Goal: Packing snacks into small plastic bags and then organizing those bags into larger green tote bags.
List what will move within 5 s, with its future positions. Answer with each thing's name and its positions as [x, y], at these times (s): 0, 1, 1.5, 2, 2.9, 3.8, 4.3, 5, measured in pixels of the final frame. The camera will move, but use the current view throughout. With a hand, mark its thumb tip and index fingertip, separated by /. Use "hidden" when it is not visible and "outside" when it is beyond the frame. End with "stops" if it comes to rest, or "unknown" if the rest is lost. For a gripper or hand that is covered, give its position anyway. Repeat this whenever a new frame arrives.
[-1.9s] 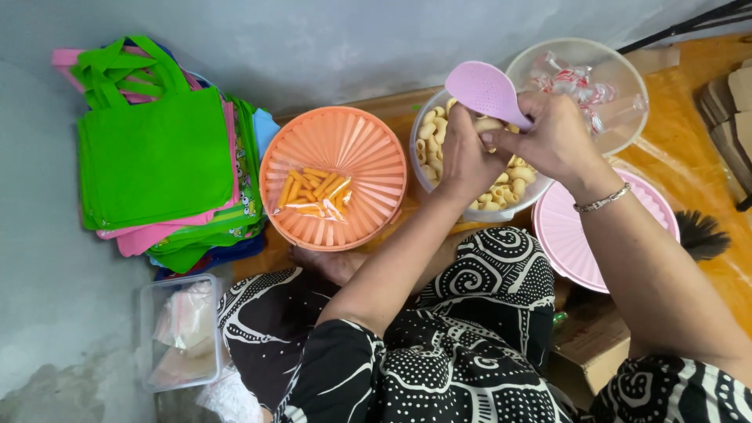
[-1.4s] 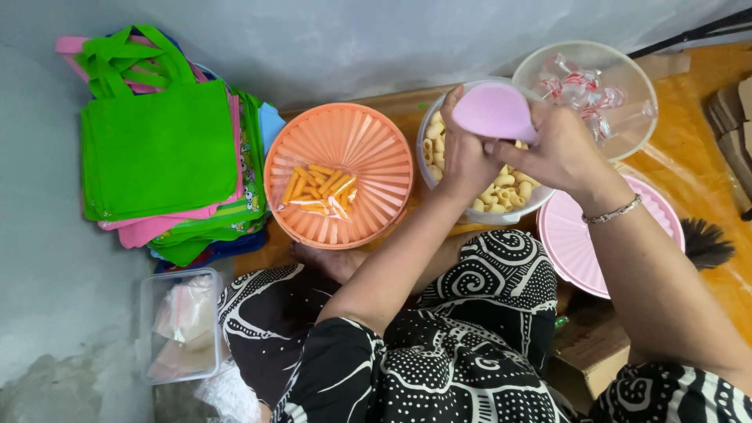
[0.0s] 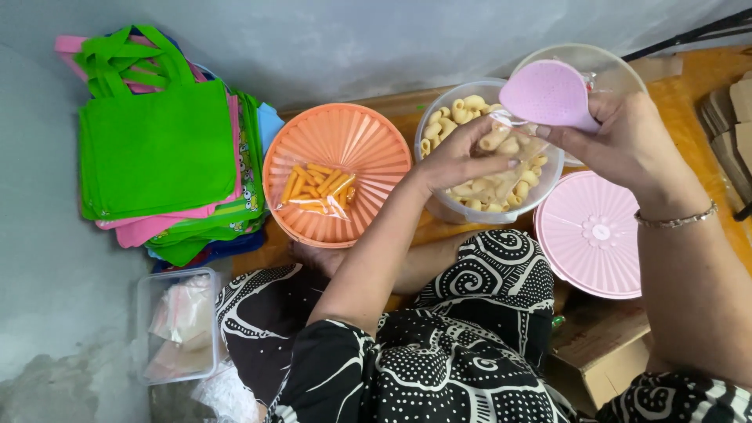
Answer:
lilac plastic rice spoon: [557, 101] [517, 140] [540, 120] [525, 148] [599, 173] [571, 229] [559, 206] [528, 167]
small clear bag of macaroni snacks: [508, 153] [491, 182] [502, 178] [496, 196] [446, 195] [382, 253] [360, 265] [357, 281]
round pink ribbed lid: [600, 233] [600, 233] [600, 233] [600, 233] [600, 233] [591, 223] [594, 223] [539, 108]
left hand: [508, 166]/[513, 134] [504, 181]/[514, 146] [506, 199]/[519, 142] [508, 191]/[516, 156] [448, 175]/[451, 154] [380, 229]/[380, 213] [356, 244]/[354, 227] [353, 265]/[354, 244]
right hand: [547, 135]/[548, 120] [522, 166]/[524, 157] [534, 156]/[538, 143] [531, 170]/[540, 165] [593, 197]/[610, 208] [560, 228]/[573, 234] [557, 226]/[567, 235] [508, 180]/[520, 168]

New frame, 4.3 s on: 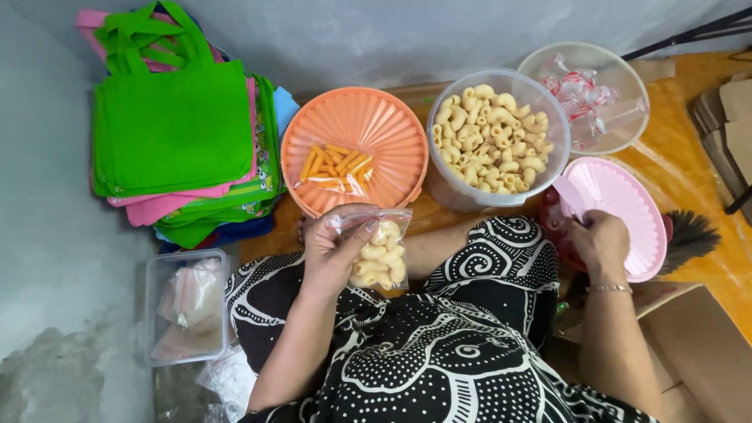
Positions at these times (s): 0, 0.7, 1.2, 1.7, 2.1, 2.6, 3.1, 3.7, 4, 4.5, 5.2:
lilac plastic rice spoon: [572, 202] [546, 157] [496, 198] [504, 136] [513, 119] [480, 141] stops
small clear bag of macaroni snacks: [377, 250] [374, 266] [360, 262] [366, 266] [370, 269] [389, 245] [409, 242] [394, 255] [392, 257] [392, 258] [398, 226]
round pink ribbed lid: [609, 217] [562, 96] [494, 133] [499, 135] [485, 139] stops
left hand: [373, 230]/[372, 213] [370, 249]/[372, 229] [362, 237]/[361, 222] [366, 242]/[365, 228] [370, 250]/[370, 231] [394, 229]/[392, 205] [409, 277]/[404, 232] [380, 245]/[385, 232] [382, 251]/[382, 240] [379, 249]/[378, 243] [379, 214]/[377, 206]
right hand: [569, 223]/[578, 233] [524, 172]/[536, 160] [503, 215]/[502, 190] [510, 149]/[518, 145] [522, 139]/[531, 142] [460, 210]/[438, 171] [444, 223]/[452, 216] [421, 250]/[417, 240] [416, 247]/[412, 239] [405, 251]/[405, 246] [435, 211]/[436, 207]

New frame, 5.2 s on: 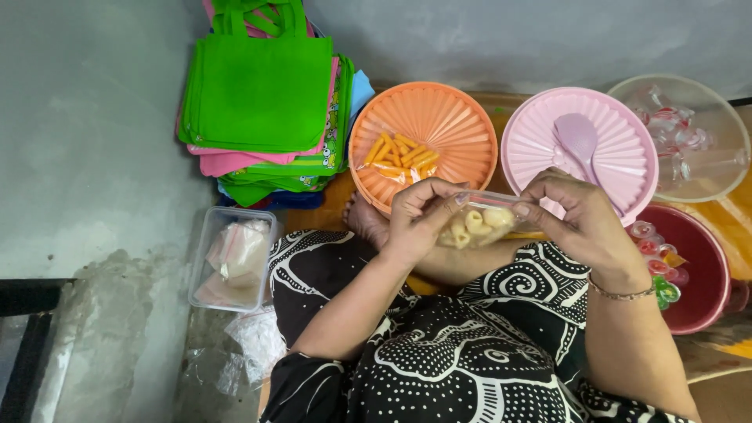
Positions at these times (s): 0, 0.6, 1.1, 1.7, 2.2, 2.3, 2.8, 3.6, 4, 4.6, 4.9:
small clear bag of macaroni snacks: [479, 221] [479, 227] [479, 242] [474, 244] [481, 250] [479, 249] [475, 243] [486, 240] [497, 250] [479, 228] [489, 236]
left hand: [462, 206]/[463, 198] [476, 223]/[479, 211] [481, 228]/[483, 217] [483, 230]/[479, 187] [492, 266]/[473, 256] [491, 269]/[472, 255] [490, 257]/[484, 238] [491, 229]/[491, 219] [501, 225]/[502, 220] [474, 199]/[472, 195] [496, 211]/[498, 209]
right hand: [521, 214]/[523, 210] [520, 223]/[517, 219] [510, 228]/[509, 223] [504, 220]/[502, 222] [480, 221]/[483, 218] [482, 219]/[483, 217] [482, 223]/[485, 204] [518, 227]/[519, 228] [545, 228]/[545, 232] outside [507, 224]/[509, 214]

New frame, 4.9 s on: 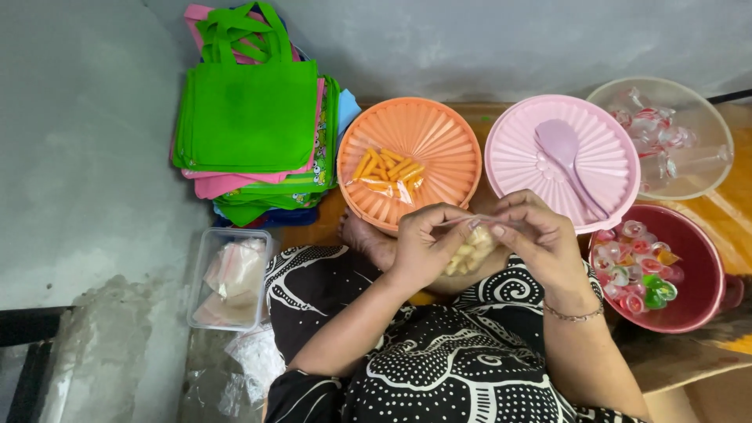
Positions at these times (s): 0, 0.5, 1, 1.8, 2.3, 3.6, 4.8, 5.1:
small clear bag of macaroni snacks: [472, 247] [478, 245] [461, 241] [462, 249] [465, 243] [399, 142] [386, 158] [386, 158]
left hand: [477, 222]/[479, 221] [461, 218]/[464, 213] [477, 259]/[468, 233] [480, 256]/[472, 228] [474, 256]/[468, 214] [362, 147]/[348, 111] [210, 315]/[208, 307] [181, 342]/[178, 335]
right hand: [490, 234]/[491, 224] [547, 201]/[510, 209] [469, 220]/[472, 226] [496, 225]/[492, 228] [495, 223]/[490, 230] [429, 133]/[436, 126] [434, 295]/[429, 293] [403, 303]/[399, 297]

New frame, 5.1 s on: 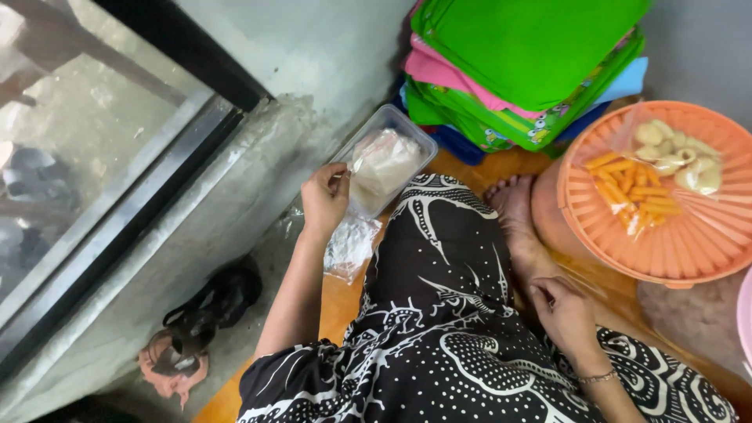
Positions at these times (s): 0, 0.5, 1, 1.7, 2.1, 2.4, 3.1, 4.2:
small empty clear zip bag: hidden hidden hidden hidden hidden [384, 157] [377, 154] [411, 163]
left hand: [344, 178]/[345, 170] [344, 260]/[315, 243] [361, 249]/[323, 228] [347, 198]/[345, 194] [362, 175]/[360, 167] [377, 171]/[360, 152] [375, 165]/[365, 161] [373, 152]/[372, 143]
right hand: [536, 294]/[535, 285] [440, 204]/[434, 196] [409, 172]/[405, 170] [382, 177]/[381, 165] [381, 165]/[387, 137] [386, 154]/[391, 142] [398, 159]/[396, 145] [426, 154]/[430, 171]

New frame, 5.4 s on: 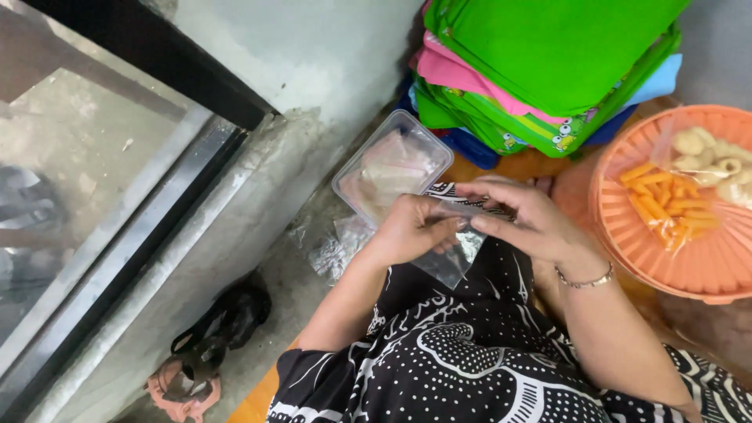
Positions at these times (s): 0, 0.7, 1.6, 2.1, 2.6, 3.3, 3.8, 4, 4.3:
small empty clear zip bag: [452, 241] [616, 311] [686, 348] [691, 361] [749, 355] outside outside outside outside
left hand: [458, 224]/[461, 223] [602, 298]/[575, 300] [636, 339]/[626, 326] [657, 375]/[725, 341] [751, 393]/outside outside outside outside outside
right hand: [475, 224]/[462, 191] [678, 296]/[662, 307] outside [707, 387]/[713, 386] outside outside outside outside outside

